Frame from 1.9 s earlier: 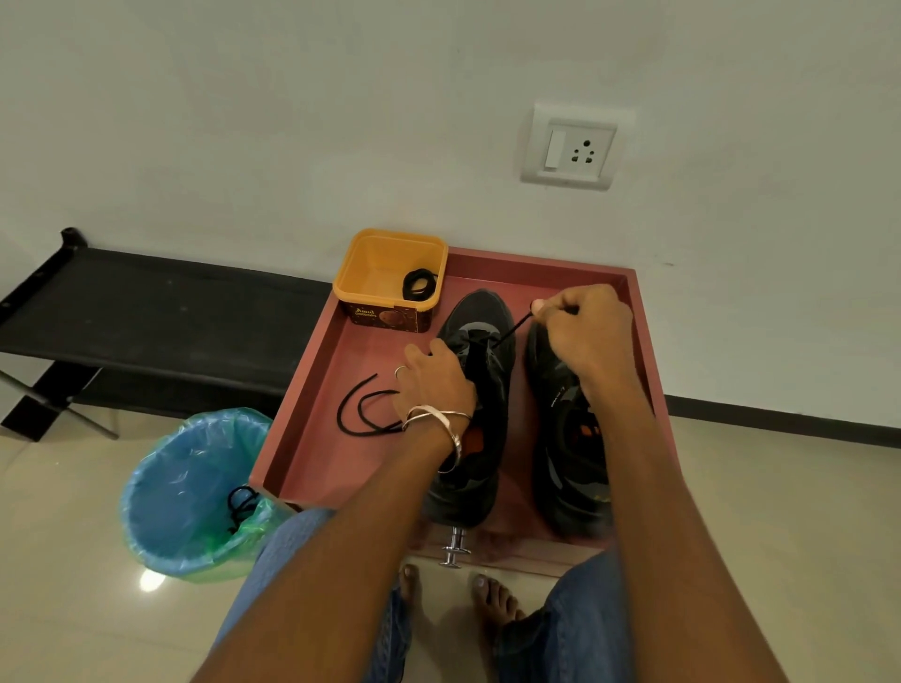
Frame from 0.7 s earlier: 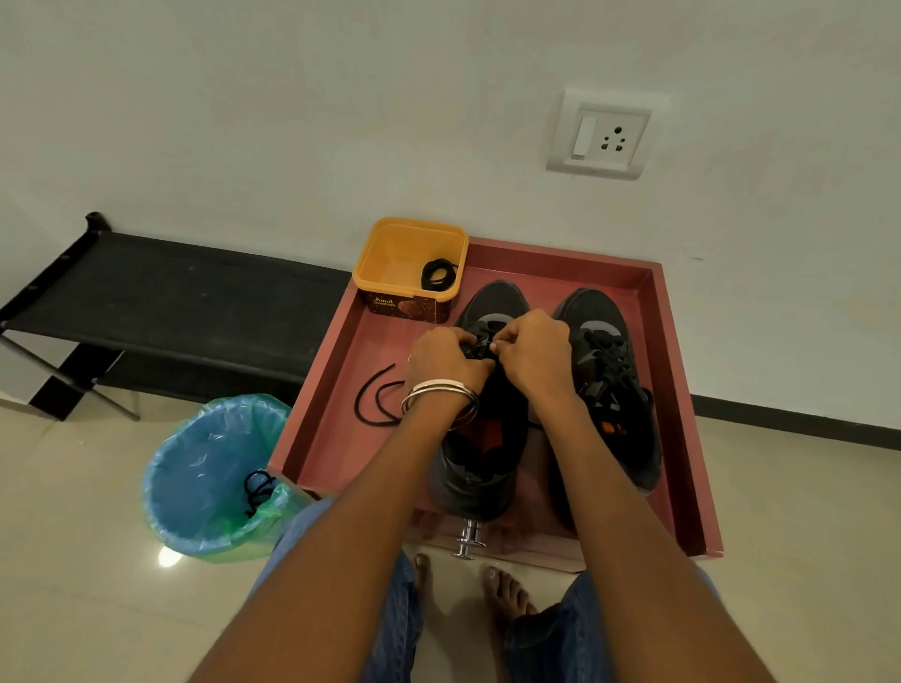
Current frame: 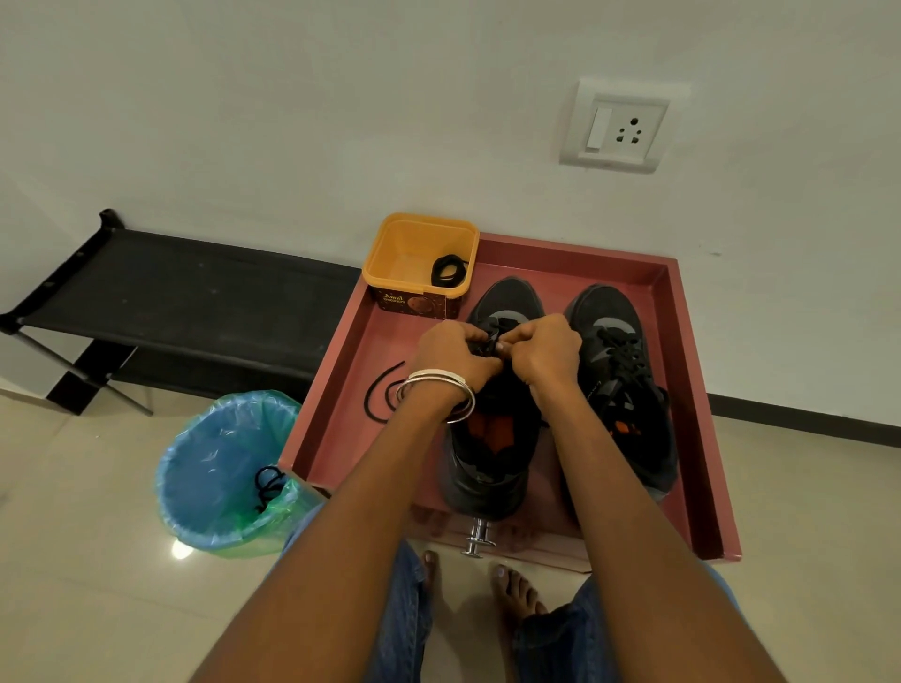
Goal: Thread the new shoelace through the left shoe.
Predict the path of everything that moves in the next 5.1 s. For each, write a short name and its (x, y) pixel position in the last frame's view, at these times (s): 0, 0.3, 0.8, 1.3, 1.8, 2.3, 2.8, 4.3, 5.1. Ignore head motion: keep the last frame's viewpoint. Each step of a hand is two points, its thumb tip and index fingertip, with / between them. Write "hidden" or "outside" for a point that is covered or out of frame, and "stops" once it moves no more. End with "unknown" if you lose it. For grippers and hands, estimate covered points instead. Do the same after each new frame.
black shoelace: (494, 344) (493, 338) (495, 330) (473, 311) (487, 339) (474, 301) (494, 330) (492, 331) (485, 304)
left hand: (498, 355)/(490, 334) (482, 329)/(484, 339) (480, 320)/(474, 329) (416, 278)/(436, 277) (479, 341)/(477, 335) (414, 237)/(422, 238) (488, 316)/(475, 331) (474, 317)/(469, 333) (470, 229)/(479, 233)
right hand: (501, 342)/(496, 340) (501, 346)/(503, 338) (501, 343)/(505, 323) (515, 404)/(528, 394) (511, 400)/(524, 399) (511, 399)/(523, 399) (509, 394)/(524, 394) (515, 398)/(522, 397) (483, 336)/(511, 322)

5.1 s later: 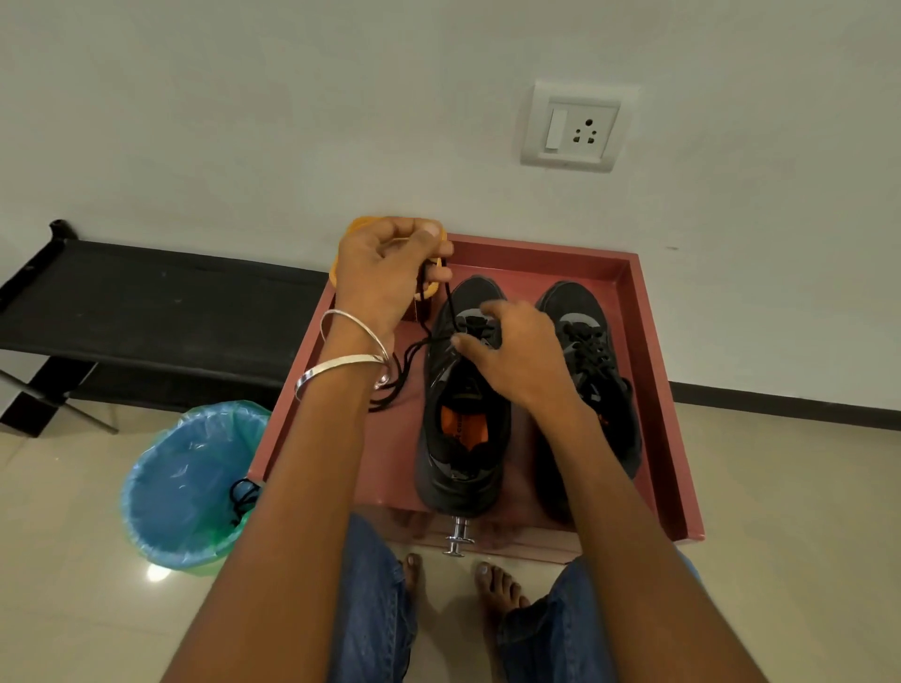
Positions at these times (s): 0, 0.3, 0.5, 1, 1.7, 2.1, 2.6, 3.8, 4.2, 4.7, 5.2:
black shoelace: (449, 304) (450, 271) (442, 256) (479, 326) (463, 312) (489, 319) (485, 340) (491, 341) (488, 343) (487, 341) (496, 334)
left hand: (431, 231)/(439, 235) (428, 215)/(440, 203) (363, 233)/(371, 219) (407, 304)/(411, 310) (421, 288)/(421, 288) (491, 323)/(496, 308) (471, 334)/(475, 339) (477, 342)/(483, 342) (480, 340)/(460, 344) (487, 349)/(484, 347) (486, 360)/(440, 345)
right hand: (450, 336)/(478, 322) (441, 301)/(436, 304) (496, 275)/(484, 293) (537, 265)/(512, 287) (519, 320)/(499, 318) (497, 305)/(498, 319) (471, 373)/(495, 356) (495, 365)/(502, 375) (495, 349)/(506, 373) (494, 338)/(493, 351) (530, 306)/(526, 323)

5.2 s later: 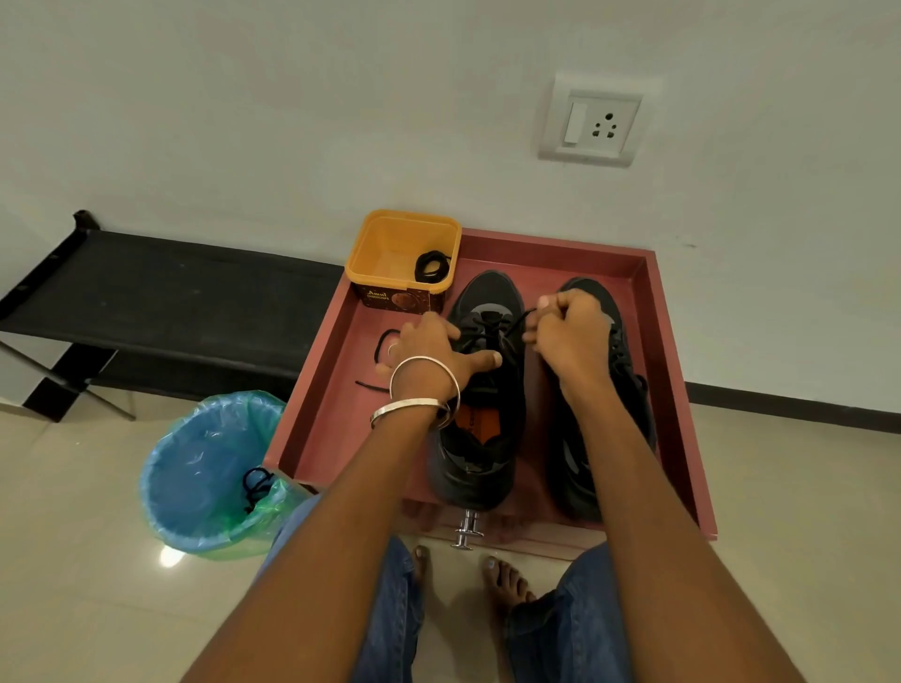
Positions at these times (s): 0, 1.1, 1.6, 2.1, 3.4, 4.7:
black shoelace: (510, 328) (539, 302) (497, 332) (518, 318) (483, 338) (478, 341)
left hand: (499, 354)/(454, 338) (476, 374)/(446, 351) (471, 374)/(445, 353) (465, 374)/(439, 348) (482, 351)/(470, 333) (466, 345)/(467, 335)
right hand: (545, 301)/(541, 318) (644, 215)/(624, 222) (516, 331)/(524, 350) (557, 295)/(550, 317) (493, 333)/(491, 342) (483, 340)/(479, 350)

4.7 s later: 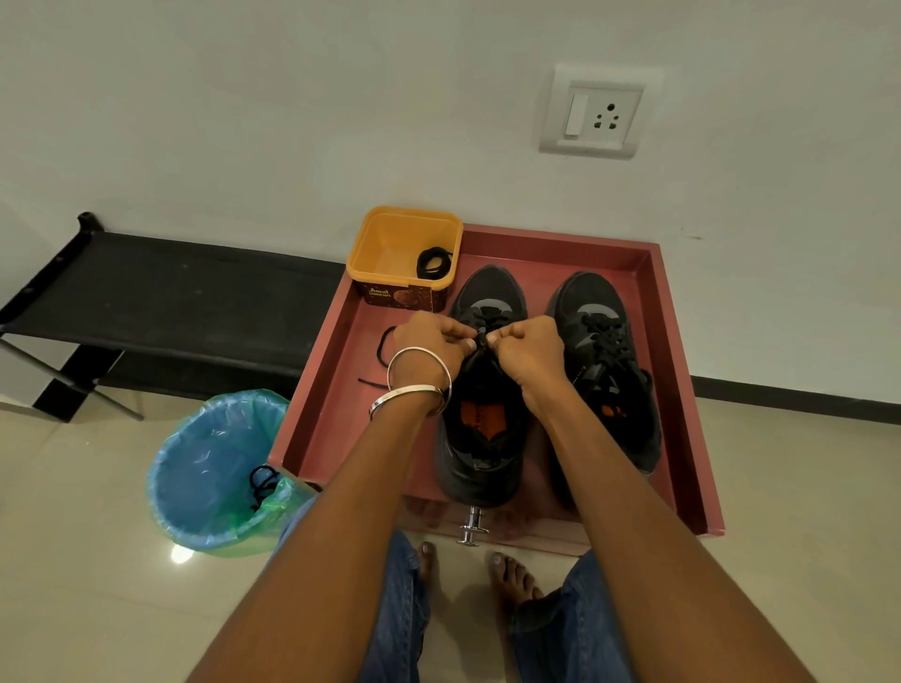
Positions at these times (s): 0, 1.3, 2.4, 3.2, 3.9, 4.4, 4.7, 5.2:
black shoelace: (481, 337) (474, 331) (445, 304) (483, 329) (433, 367) (486, 329) (480, 324) (463, 307)
left hand: (469, 341)/(470, 331) (434, 311)/(448, 328) (388, 256)/(399, 262) (469, 335)/(473, 335) (424, 330)/(395, 350) (472, 326)/(465, 334) (456, 305)/(440, 316) (432, 242)/(439, 258)
right hand: (486, 336)/(483, 346) (490, 398)/(532, 372) (505, 387)/(517, 384) (506, 385)/(521, 376) (507, 384)/(516, 382) (506, 382)/(517, 378) (504, 383)/(517, 382) (490, 377)/(518, 372)

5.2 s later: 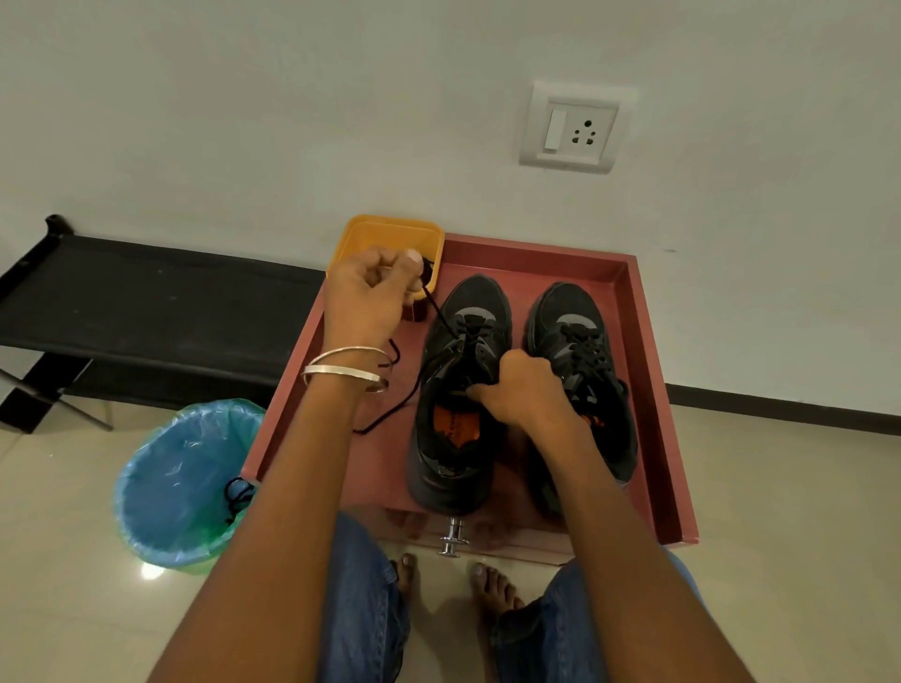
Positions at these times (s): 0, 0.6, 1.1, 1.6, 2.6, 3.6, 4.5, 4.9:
black shoelace: (442, 318) (437, 266) (472, 313) (457, 316) (486, 347) (482, 347) (531, 304) (476, 340)
left hand: (411, 253)/(418, 269) (375, 242)/(386, 227) (452, 311)/(448, 289) (410, 301)/(412, 312) (471, 342)/(474, 342) (477, 351)/(467, 341) (474, 383)/(422, 353) (460, 387)/(428, 372)
right hand: (469, 388)/(497, 382) (498, 293)/(487, 310) (501, 298)/(491, 320) (514, 324)/(501, 327) (488, 361)/(492, 366) (489, 342)/(486, 344) (635, 214)/(612, 217) (484, 337)/(506, 377)

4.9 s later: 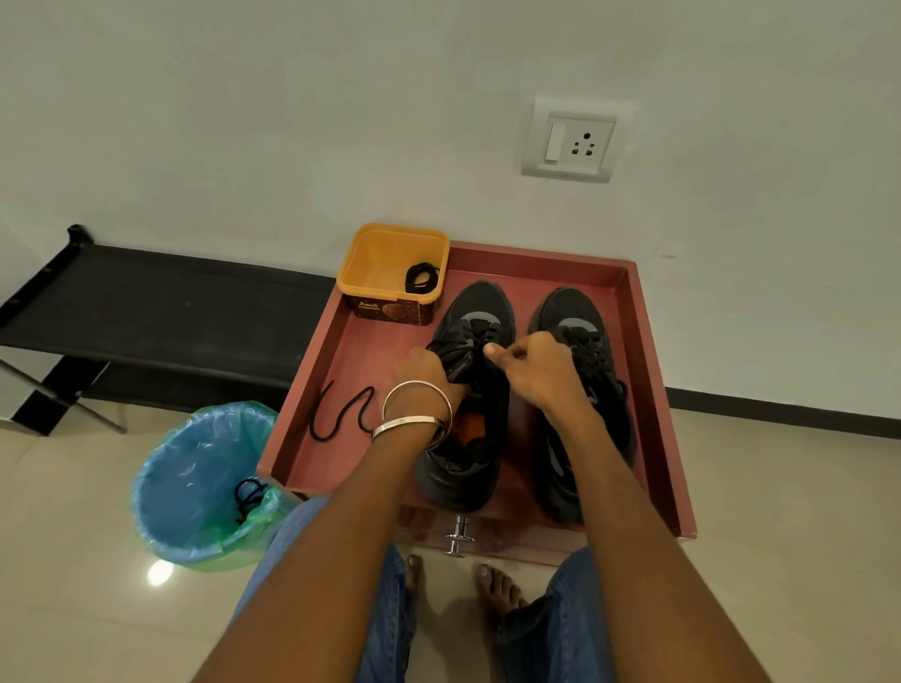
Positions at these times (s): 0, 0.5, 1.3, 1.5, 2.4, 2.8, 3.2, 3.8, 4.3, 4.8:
black shoelace: (481, 342) (490, 352) (489, 347) (493, 341) (485, 340) (468, 352) (464, 349) stops
left hand: (466, 388)/(435, 374) (447, 387)/(425, 373) (451, 387)/(425, 365) (447, 385)/(423, 364) (478, 372)/(457, 353) (466, 362)/(459, 343) (458, 360)/(456, 344) (451, 345)/(457, 352) (450, 347)/(452, 342) (449, 349)/(451, 344)
right hand: (489, 340)/(510, 378) (504, 375)/(516, 383) (496, 352)/(503, 350) (509, 333)/(513, 352) (511, 331)/(500, 327) (477, 344)/(475, 343) (474, 354)/(468, 353) (467, 360)/(479, 341) (472, 355)/(480, 332) (476, 354)/(485, 340)

